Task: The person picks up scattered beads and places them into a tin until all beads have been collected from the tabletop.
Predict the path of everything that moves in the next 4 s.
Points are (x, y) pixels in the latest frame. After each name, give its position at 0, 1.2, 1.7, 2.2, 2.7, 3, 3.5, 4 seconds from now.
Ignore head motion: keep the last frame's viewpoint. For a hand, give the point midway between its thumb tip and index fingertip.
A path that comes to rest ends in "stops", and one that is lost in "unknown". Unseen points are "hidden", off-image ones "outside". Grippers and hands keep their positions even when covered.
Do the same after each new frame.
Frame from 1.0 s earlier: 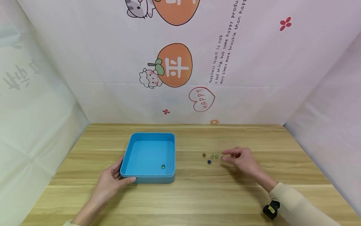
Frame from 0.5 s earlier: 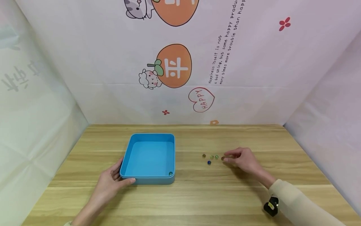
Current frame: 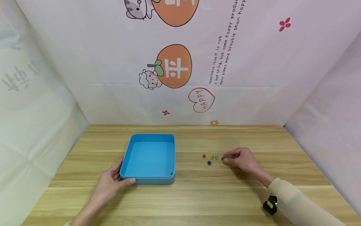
reddish-brown glass bead: (222, 159) (222, 159) (221, 156) (214, 149) (200, 141) (189, 139) (173, 140) (154, 142)
right hand: (227, 159) (226, 160) (225, 157) (218, 150) (204, 143) (194, 141) (177, 141) (159, 143)

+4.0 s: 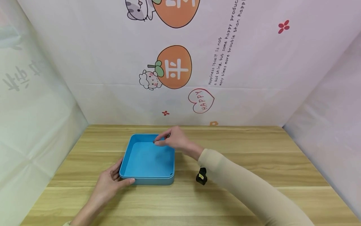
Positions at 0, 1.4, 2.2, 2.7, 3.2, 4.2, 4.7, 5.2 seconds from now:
reddish-brown glass bead: (154, 142) (168, 175) stops
right hand: (159, 143) (161, 136) (205, 147) (217, 150) (223, 152) (222, 155) (221, 157) (221, 158)

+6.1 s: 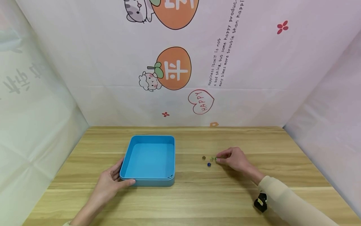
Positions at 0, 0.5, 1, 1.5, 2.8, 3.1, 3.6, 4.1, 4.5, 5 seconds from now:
green glass bead: (216, 159) (216, 159) (218, 156) (216, 149) (199, 137) (192, 135) (180, 135) (169, 137) (159, 141) (153, 145)
right hand: (220, 160) (221, 160) (222, 156) (220, 149) (202, 137) (196, 137) (183, 137) (172, 138) (163, 142) (156, 145)

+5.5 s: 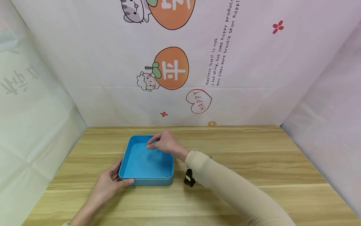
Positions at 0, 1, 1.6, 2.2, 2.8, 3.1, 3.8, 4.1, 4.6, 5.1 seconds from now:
green glass bead: (147, 146) (171, 172) stops
right hand: (150, 146) (148, 146) (184, 146) (210, 156) (217, 161) (217, 160) (218, 159) (215, 157) stops

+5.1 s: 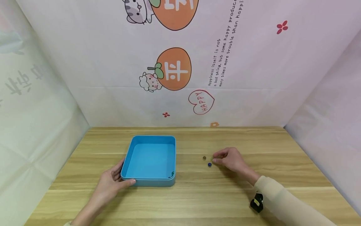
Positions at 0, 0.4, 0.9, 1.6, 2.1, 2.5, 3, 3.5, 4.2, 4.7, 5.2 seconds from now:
yellowish glass bead: (212, 159) (213, 160) (212, 160) (213, 156) (213, 150) (210, 146) (204, 142) (191, 137) (169, 138) (156, 142) (150, 147)
right hand: (217, 159) (216, 159) (216, 160) (217, 156) (217, 151) (214, 146) (207, 142) (195, 138) (173, 139) (160, 142) (153, 147)

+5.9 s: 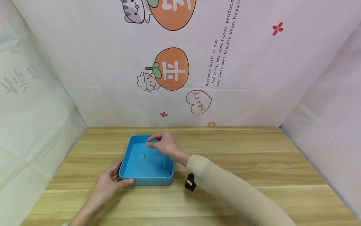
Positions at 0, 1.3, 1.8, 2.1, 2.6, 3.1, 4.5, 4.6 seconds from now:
right hand: (150, 143) (214, 152) (216, 157) (215, 158) (213, 164) (212, 165) stops

